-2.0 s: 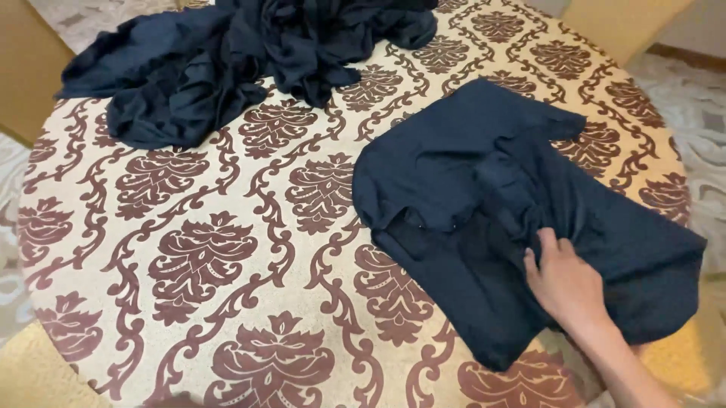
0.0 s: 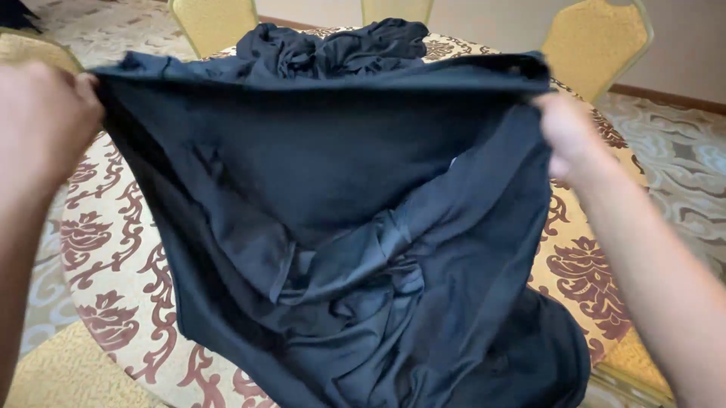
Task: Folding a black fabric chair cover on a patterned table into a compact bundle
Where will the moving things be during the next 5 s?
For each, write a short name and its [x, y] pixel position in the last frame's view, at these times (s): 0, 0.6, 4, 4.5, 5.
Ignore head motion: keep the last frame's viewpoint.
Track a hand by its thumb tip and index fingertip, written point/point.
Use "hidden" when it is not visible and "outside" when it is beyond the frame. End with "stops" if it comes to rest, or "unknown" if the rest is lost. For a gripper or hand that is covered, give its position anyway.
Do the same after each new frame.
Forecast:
black fabric chair cover: [352, 232] [349, 273] hidden [391, 270] [393, 255]
left hand: [92, 77]/[72, 107] [367, 320]/[381, 317] unknown
right hand: [515, 107]/[506, 104] [306, 353]/[255, 319] unknown

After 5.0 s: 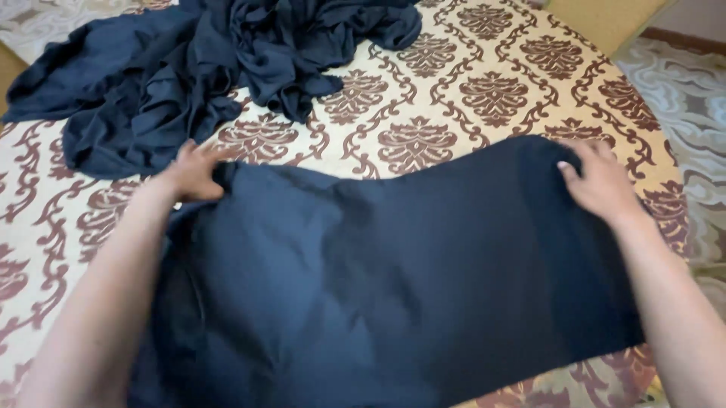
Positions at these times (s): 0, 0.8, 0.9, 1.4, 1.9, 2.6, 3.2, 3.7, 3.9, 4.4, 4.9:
black fabric chair cover: [386, 278] [380, 254] [379, 254] [376, 249] [382, 250] [376, 251] [373, 249] [378, 250] [381, 240] stops
left hand: [210, 190]/[236, 152] [208, 158]/[187, 154] [200, 162]/[189, 158] [147, 142]/[137, 139] [177, 160]/[170, 155] [176, 179]/[183, 182] [76, 147]/[59, 122] [223, 108]/[207, 106] [186, 99]/[179, 76] [163, 133]/[159, 122] [137, 135]/[111, 150]
right hand: [561, 165]/[561, 142] [523, 139]/[532, 126] [523, 140]/[532, 129] [526, 140]/[532, 129] [526, 140]/[532, 129] [526, 141]/[532, 130] [529, 141]/[536, 131] [543, 131]/[551, 131] [557, 130]/[570, 127] [560, 132]/[571, 129] [559, 133]/[571, 132]

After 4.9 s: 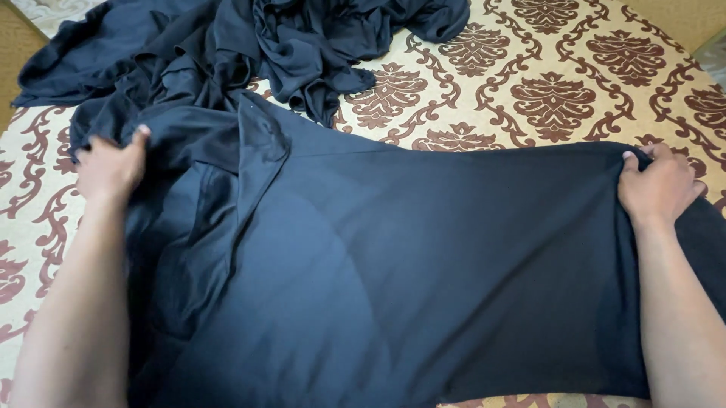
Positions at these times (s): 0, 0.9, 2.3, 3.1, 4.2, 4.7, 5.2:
black fabric chair cover: [408, 270] [395, 279] [397, 277] [388, 276] [390, 273] [388, 264] [385, 260]
left hand: [147, 133]/[120, 148] [112, 153]/[99, 138] [161, 159]/[151, 166] [109, 208]/[107, 220] [196, 179]/[189, 160] [151, 189]/[153, 174] [95, 304]/[28, 326]
right hand: [629, 155]/[645, 155] [625, 154]/[641, 153] [639, 155]/[650, 155] [651, 151]/[657, 152] [653, 149]/[658, 150] unknown

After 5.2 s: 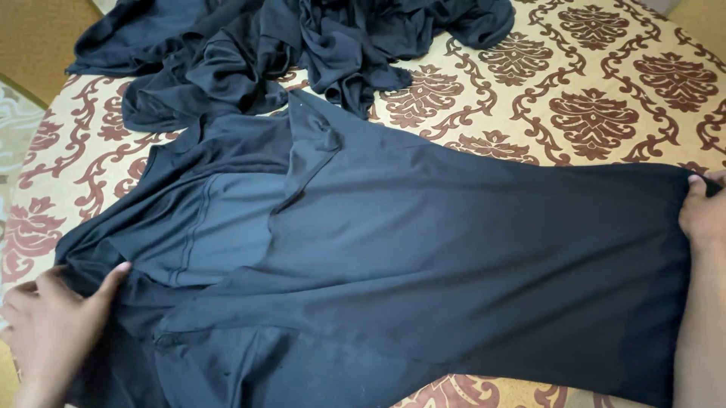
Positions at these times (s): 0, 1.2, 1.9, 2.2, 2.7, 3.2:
black fabric chair cover: [403, 261] [398, 248] [399, 252] [396, 247] [395, 242] [394, 242]
left hand: [122, 268]/[58, 280] [6, 334]/outside outside [69, 309]/[43, 312] [32, 297]/[16, 274] [30, 284]/outside

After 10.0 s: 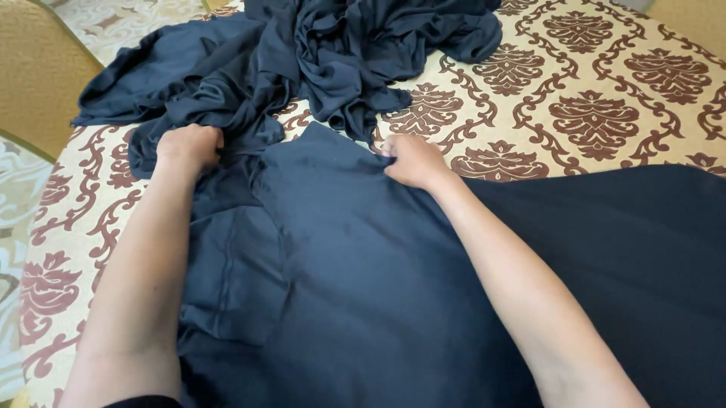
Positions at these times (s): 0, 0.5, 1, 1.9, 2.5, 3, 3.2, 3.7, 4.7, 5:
black fabric chair cover: [431, 289] [426, 291] [430, 298] [433, 301] [426, 301] [421, 301] [422, 301] [423, 300] [430, 309] [428, 318]
left hand: [217, 155]/[217, 147] [182, 114]/[185, 105] [171, 242]/[160, 234] [165, 231]/[145, 183] [172, 234]/[174, 196] [123, 206]/[124, 196] [116, 207]/[121, 199] [118, 203]/[111, 207] [105, 279]/[82, 288] [91, 401]/outside
right hand: [390, 169]/[387, 159] [417, 162]/[387, 130] [420, 207]/[404, 178] [447, 191]/[439, 176] [443, 190]/[433, 174] [443, 186]/[433, 176] [450, 190]/[428, 180] [458, 183]/[447, 183] [455, 190]/[441, 189] [445, 224]/[420, 185]

